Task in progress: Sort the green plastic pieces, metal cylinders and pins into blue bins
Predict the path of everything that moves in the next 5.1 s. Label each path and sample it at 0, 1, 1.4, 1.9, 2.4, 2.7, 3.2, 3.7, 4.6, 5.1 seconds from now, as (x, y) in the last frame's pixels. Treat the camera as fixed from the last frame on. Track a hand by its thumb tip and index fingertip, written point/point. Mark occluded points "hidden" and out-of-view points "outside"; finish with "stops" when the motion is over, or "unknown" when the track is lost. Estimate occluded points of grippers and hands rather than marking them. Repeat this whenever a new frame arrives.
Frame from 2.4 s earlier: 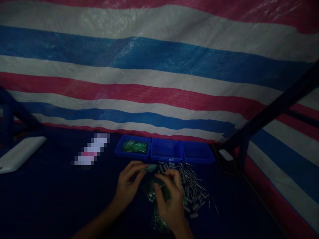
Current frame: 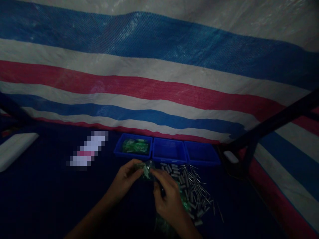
small bag of green plastic pieces: (148, 170) (149, 134) (141, 142) hidden hidden hidden hidden hidden hidden hidden
small bag of green plastic pieces: hidden hidden (158, 181) (145, 171) (151, 170) (150, 167) (161, 167) (139, 137) (139, 142) (140, 144)
left hand: (144, 170)/(144, 168) (162, 231)/(169, 194) (150, 187)/(158, 174) (139, 172)/(145, 171) (144, 169)/(149, 172) (145, 169)/(144, 170) (150, 184)/(154, 178) (157, 205)/(166, 189) (155, 212)/(163, 202) (154, 224)/(163, 202)
right hand: (157, 185)/(149, 172) (158, 137)/(156, 134) (144, 139)/(143, 140) (151, 165)/(149, 161) (158, 175)/(154, 173) (157, 180)/(150, 173) (164, 163)/(160, 162) (143, 131)/(138, 130) (145, 138)/(140, 137) (148, 143)/(141, 140)

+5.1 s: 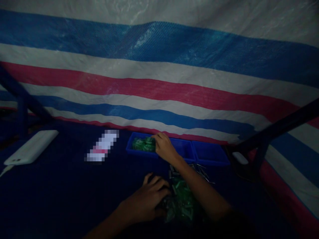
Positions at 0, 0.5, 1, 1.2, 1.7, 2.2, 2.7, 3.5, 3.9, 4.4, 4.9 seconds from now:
small bag of green plastic pieces: (169, 208) (165, 181) (166, 172) (166, 171) (165, 170) (164, 176) (164, 174) (152, 144) (146, 136) (142, 141) hidden
left hand: (165, 216)/(173, 197) (161, 181)/(163, 179) (160, 171)/(160, 171) (159, 171)/(159, 170) (158, 168)/(154, 165) (156, 164)/(159, 181) (161, 173)/(161, 173) (147, 148)/(147, 143) (146, 132)/(149, 132) (140, 137)/(144, 137) (174, 189)/(187, 186)
right hand: (158, 141)/(151, 138) (179, 166)/(174, 167) (172, 173)/(171, 171) (173, 174)/(173, 181) (172, 171)/(172, 179) (173, 178)/(168, 175) (172, 177)/(168, 172) (167, 181)/(177, 162) (170, 181)/(172, 163) (173, 178)/(170, 169) (187, 170)/(184, 163)

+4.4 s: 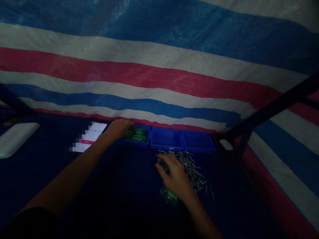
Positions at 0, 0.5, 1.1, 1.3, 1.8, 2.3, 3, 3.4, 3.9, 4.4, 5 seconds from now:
small bag of green plastic pieces: hidden (171, 177) (158, 163) (164, 160) (159, 159) (152, 151) (135, 136) (134, 134) (134, 135) (133, 134) (135, 132)
left hand: (128, 127)/(134, 127) (161, 175)/(173, 171) (150, 165)/(163, 163) (152, 167)/(165, 170) (153, 158)/(157, 165) (147, 154)/(151, 153) (165, 190)/(166, 178) (164, 198)/(167, 187) (165, 197)/(167, 181) (164, 203)/(165, 183) (161, 193)/(165, 182)
right hand: (159, 164)/(157, 157) (174, 157)/(171, 151) (165, 162)/(161, 156) (168, 160)/(167, 150) (166, 164)/(161, 162) (157, 162)/(158, 154) (143, 138)/(139, 136) (141, 137)/(138, 138) (140, 140)/(137, 140) (142, 138)/(137, 136) (143, 131)/(139, 129)

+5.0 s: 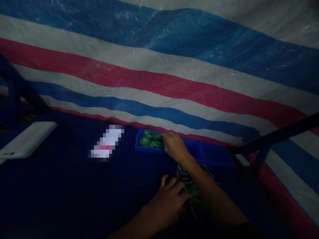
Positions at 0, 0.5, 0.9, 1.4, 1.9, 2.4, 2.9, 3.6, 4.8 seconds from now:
small bag of green plastic pieces: hidden hidden hidden (165, 165) (184, 169) (177, 173) (142, 128) (148, 138) hidden
small bag of green plastic pieces: hidden hidden hidden (193, 201) (193, 201) (193, 201) (193, 201) (193, 201) (187, 176)
left hand: (186, 210)/(190, 198) (185, 210)/(190, 198) (179, 201)/(189, 194) (166, 158)/(165, 157) (177, 173)/(179, 172) (176, 169)/(177, 161) (142, 129)/(142, 127) (148, 136)/(149, 133) (182, 177)/(183, 179)
right hand: (164, 140)/(159, 137) (162, 141)/(158, 140) (161, 142)/(158, 141) (185, 161)/(179, 156) (188, 170)/(190, 165) (184, 178)/(178, 178) (185, 174)/(181, 169) (193, 168)/(188, 166) (199, 167)/(193, 163)

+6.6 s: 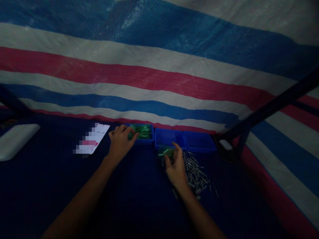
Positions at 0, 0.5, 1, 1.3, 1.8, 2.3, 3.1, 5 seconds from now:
small bag of green plastic pieces: (165, 153) (150, 131) (141, 131) (142, 132) (144, 133) hidden hidden hidden
small metal cylinder: hidden hidden hidden hidden hidden (161, 165) (175, 137) (174, 140)
left hand: (137, 134)/(133, 134) (126, 144)/(126, 139) (126, 148)/(124, 140) (126, 148)/(124, 140) (157, 168)/(163, 163) (160, 165)/(161, 165) (162, 173)/(167, 168) unknown
right hand: (168, 155)/(172, 142) (152, 134)/(146, 125) (144, 138)/(139, 139) (148, 141)/(142, 139) (174, 154)/(169, 151) (169, 170)/(165, 163) (178, 141)/(178, 137) (176, 154)/(177, 156)

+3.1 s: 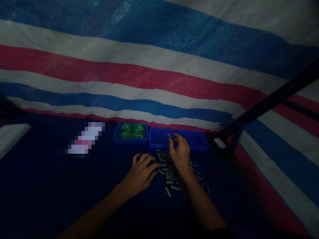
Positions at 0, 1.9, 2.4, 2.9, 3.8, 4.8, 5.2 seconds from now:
small metal cylinder: hidden (167, 145) (164, 152) (157, 155) (159, 143) (163, 136) (163, 136)
right hand: (172, 140)/(172, 136) (169, 153)/(170, 155) (166, 162)/(167, 163) (161, 165)/(165, 171) (167, 157)/(164, 163) (217, 196)/(211, 188) (174, 170)/(171, 162)

